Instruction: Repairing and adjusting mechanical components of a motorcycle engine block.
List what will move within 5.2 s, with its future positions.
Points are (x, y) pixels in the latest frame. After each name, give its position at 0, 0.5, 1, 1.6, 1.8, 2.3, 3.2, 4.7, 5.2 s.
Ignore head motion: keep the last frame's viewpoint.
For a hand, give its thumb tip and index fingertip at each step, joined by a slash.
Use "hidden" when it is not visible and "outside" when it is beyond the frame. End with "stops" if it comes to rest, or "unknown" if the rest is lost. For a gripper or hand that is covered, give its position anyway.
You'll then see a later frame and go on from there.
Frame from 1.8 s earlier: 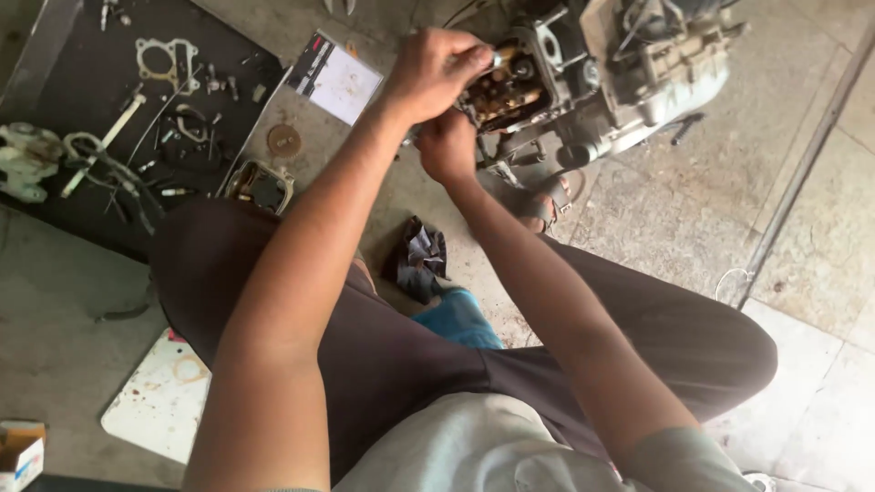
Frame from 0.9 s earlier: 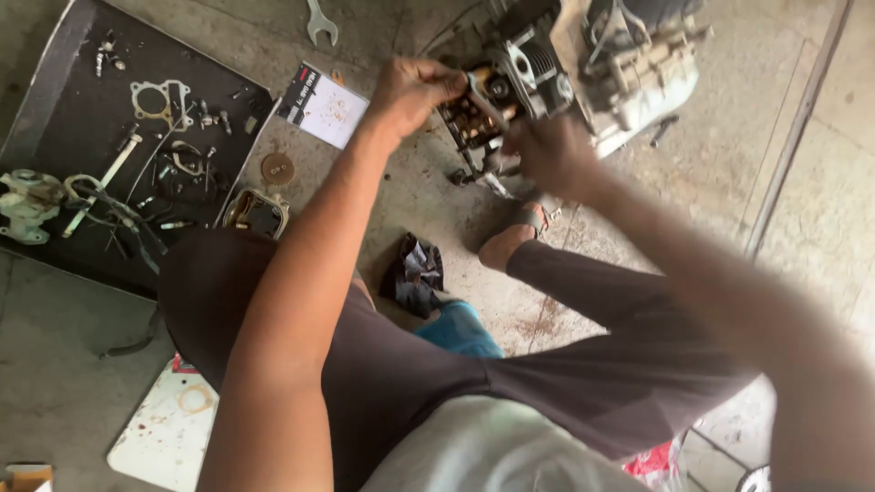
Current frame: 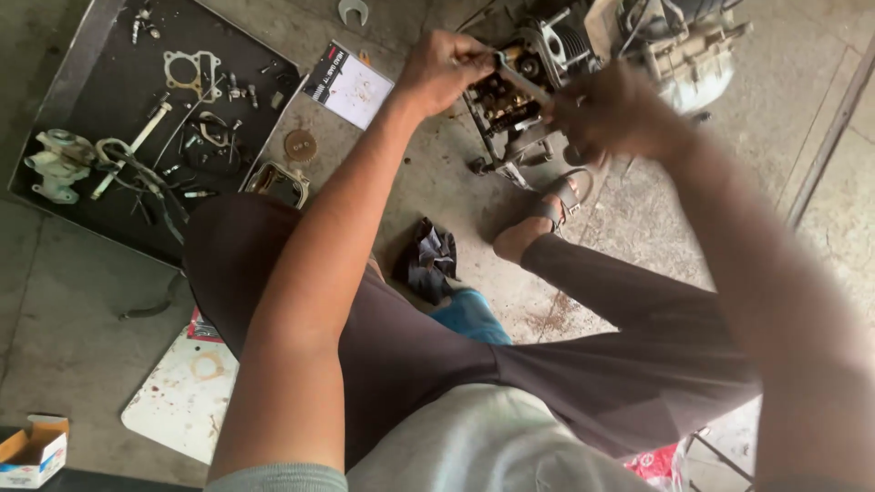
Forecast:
silver offset ring spanner: (532, 90) (514, 97) (457, 87) (527, 80) (521, 82) (474, 74) (519, 130) (509, 121) (487, 115)
left hand: (494, 65)/(493, 59) (492, 52)/(488, 55) (484, 42)/(480, 52) (491, 37)/(486, 47) (492, 38)/(487, 48) (491, 29)/(483, 43) (491, 93)/(478, 58) (497, 76)/(490, 47) (498, 74)/(478, 51)
right hand: (552, 107)/(551, 124) (528, 123)/(527, 150) (421, 101)/(418, 114) (545, 113)/(537, 125) (532, 115)/(528, 139) (461, 105)/(448, 116) (530, 158)/(520, 163) (505, 141)/(502, 149) (470, 132)/(465, 136)

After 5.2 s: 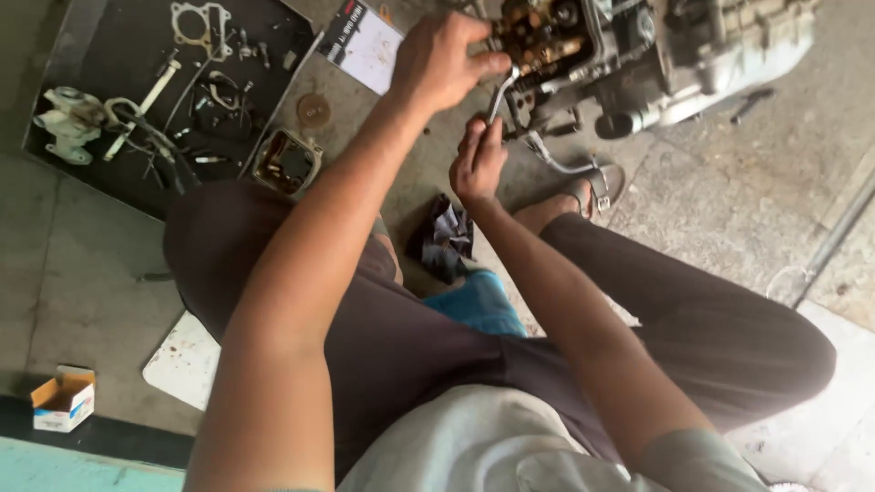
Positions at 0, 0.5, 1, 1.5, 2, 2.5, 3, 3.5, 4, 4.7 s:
silver offset ring spanner: (494, 107) (490, 76) (505, 80) (493, 81) (499, 79) (510, 85) (479, 85) (548, 100) (539, 79) (518, 73)
left hand: (504, 64)/(484, 38) (476, 30)/(475, 35) (488, 38)/(490, 38) (489, 26)/(498, 31) (494, 35)/(504, 30) (494, 22)/(502, 25) (493, 31)/(496, 32) (530, 45)/outside (541, 21)/outside (558, 39)/outside
right hand: (475, 125)/(470, 129) (499, 97)/(481, 108) (514, 94)/(512, 109) (475, 107)/(471, 130) (499, 103)/(487, 127) (514, 116)/(508, 139) (465, 110)/(453, 115) (555, 128)/(537, 153) (534, 129)/(531, 119) (478, 94)/(470, 103)

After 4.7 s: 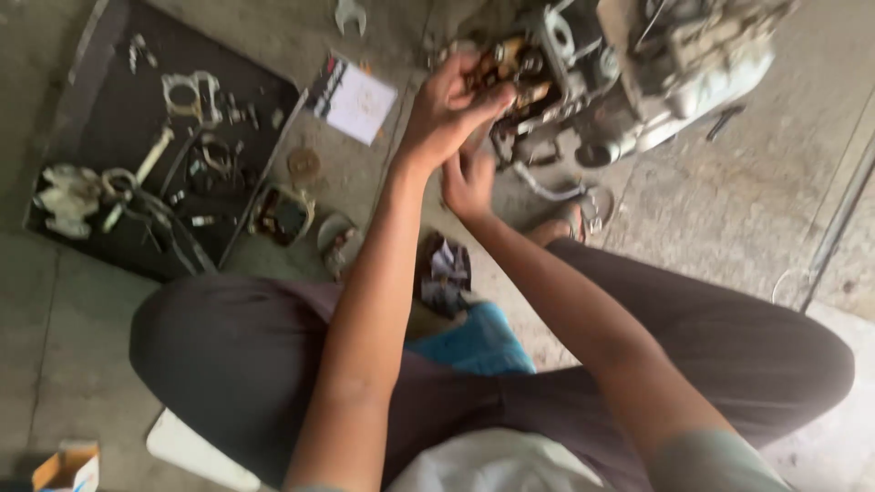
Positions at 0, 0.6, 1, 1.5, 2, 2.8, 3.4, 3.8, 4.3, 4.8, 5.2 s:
silver offset ring spanner: (481, 131) (540, 136) (519, 141) (516, 132) (529, 138) (498, 127) (547, 115) (536, 121) (510, 130) (518, 157) (495, 129)
left hand: (506, 106)/(484, 66) (511, 100)/(487, 62) (523, 89)/(491, 62) (516, 82)/(495, 38) (514, 80)/(489, 50) (509, 76)/(489, 39) (519, 64)/(489, 31) (516, 68)/(485, 36) (511, 76)/(484, 46) (487, 63)/(487, 69) (469, 75)/(478, 58)
right hand: (446, 155)/(441, 163) (547, 170)/(544, 173) (506, 172)/(500, 171) (490, 161)/(492, 167) (522, 184)/(523, 172) (456, 143)/(459, 158) (561, 139)/(547, 142) (542, 147)/(540, 151) (507, 162)/(499, 161) (530, 182)/(517, 173) (515, 155)/(508, 152)

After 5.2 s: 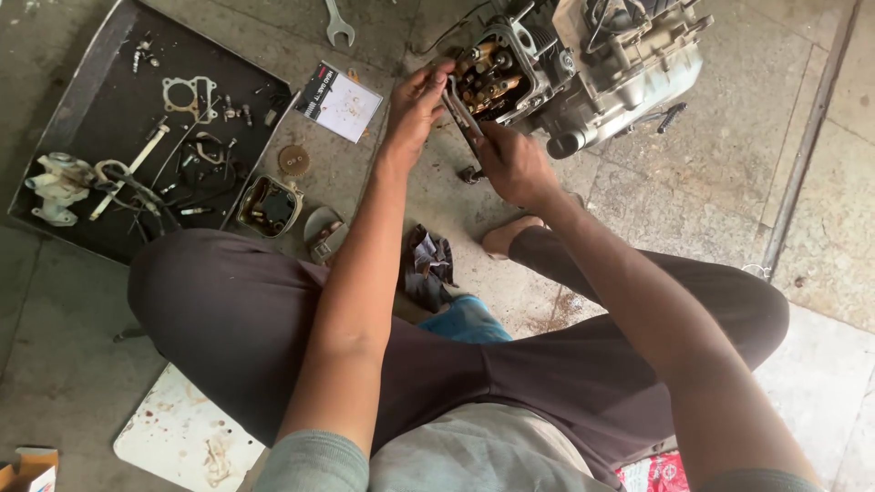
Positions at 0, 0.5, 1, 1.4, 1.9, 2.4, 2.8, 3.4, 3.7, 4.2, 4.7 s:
silver offset ring spanner: (466, 119) (468, 123) (455, 125) (459, 123) (512, 115) (516, 127) (496, 132) (479, 136) (506, 127) (501, 132) (479, 128)
left hand: (443, 75)/(452, 64) (449, 84)/(455, 70) (455, 79)/(458, 55) (460, 75)/(451, 44) (482, 87)/(467, 36) (489, 89)/(478, 49) (487, 84)/(475, 51) (487, 88)/(482, 64) (484, 91)/(478, 59) (487, 84)/(471, 69) (490, 78)/(472, 64)
right hand: (484, 140)/(478, 141) (475, 145)/(473, 157) (454, 148)/(451, 163) (462, 143)/(457, 156) (527, 131)/(522, 145) (528, 155)/(518, 155) (501, 160)/(500, 188) (476, 157)/(465, 166) (517, 156)/(513, 163) (506, 158)/(505, 167) (471, 152)/(467, 157)

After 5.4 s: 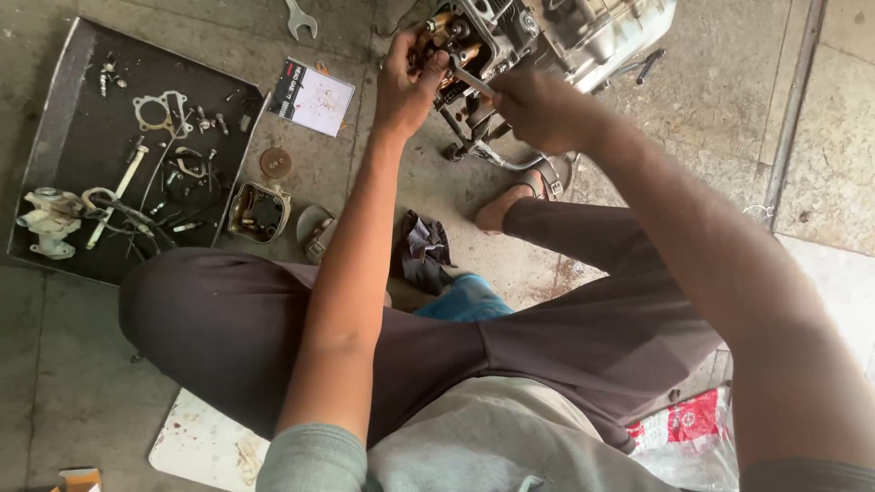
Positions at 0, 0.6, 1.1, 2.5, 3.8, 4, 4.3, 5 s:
silver offset ring spanner: (479, 85) (467, 100) (463, 98) (442, 94) (445, 97) (442, 94) (433, 92) (428, 85)
left hand: (447, 59)/(431, 33) (447, 61)/(429, 42) (436, 55)/(420, 23) (432, 41)/(430, 56) (422, 44)/(416, 68) (424, 44)/(418, 58) (418, 41)/(415, 59) (415, 50)/(416, 57)
right hand: (492, 99)/(486, 112) (482, 130)/(477, 130) (476, 120)/(473, 115) (440, 125)/(439, 148) (458, 126)/(458, 127) (445, 125)/(442, 138) (439, 124)/(435, 137) (432, 119)/(429, 133)

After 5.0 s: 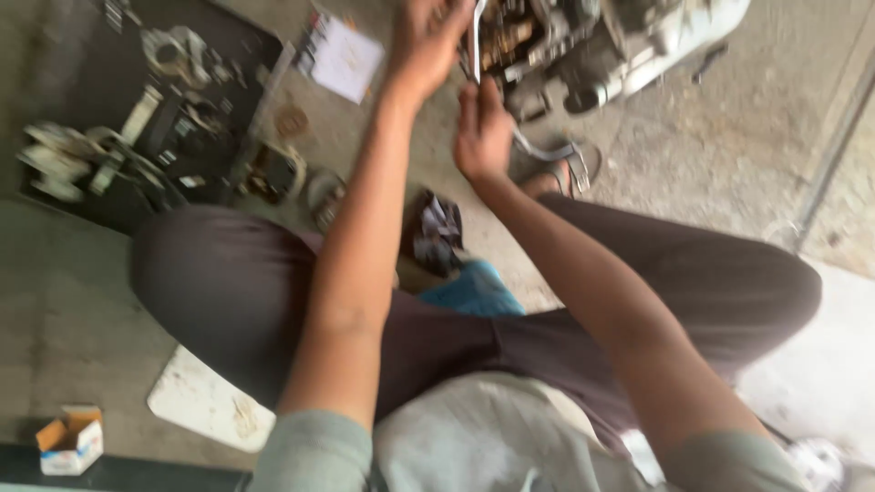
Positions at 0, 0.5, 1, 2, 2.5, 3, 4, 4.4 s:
silver offset ring spanner: (476, 51) (487, 96) (494, 101) (466, 114) (494, 107) (490, 101) (471, 105) (472, 193)
left hand: (467, 8)/(466, 16) (467, 55)/(448, 15) (466, 54)/(453, 21) (472, 66)/(457, 43) (466, 64)/(455, 35) (466, 58)/(452, 34) (466, 52)/(448, 50) (443, 193)/(431, 162)
right hand: (474, 90)/(468, 105) (502, 125)/(499, 134) (512, 125)/(501, 132) (456, 132)/(450, 149) (501, 136)/(502, 143) (506, 131)/(504, 143) (470, 137)/(468, 144) (503, 210)/(510, 207)

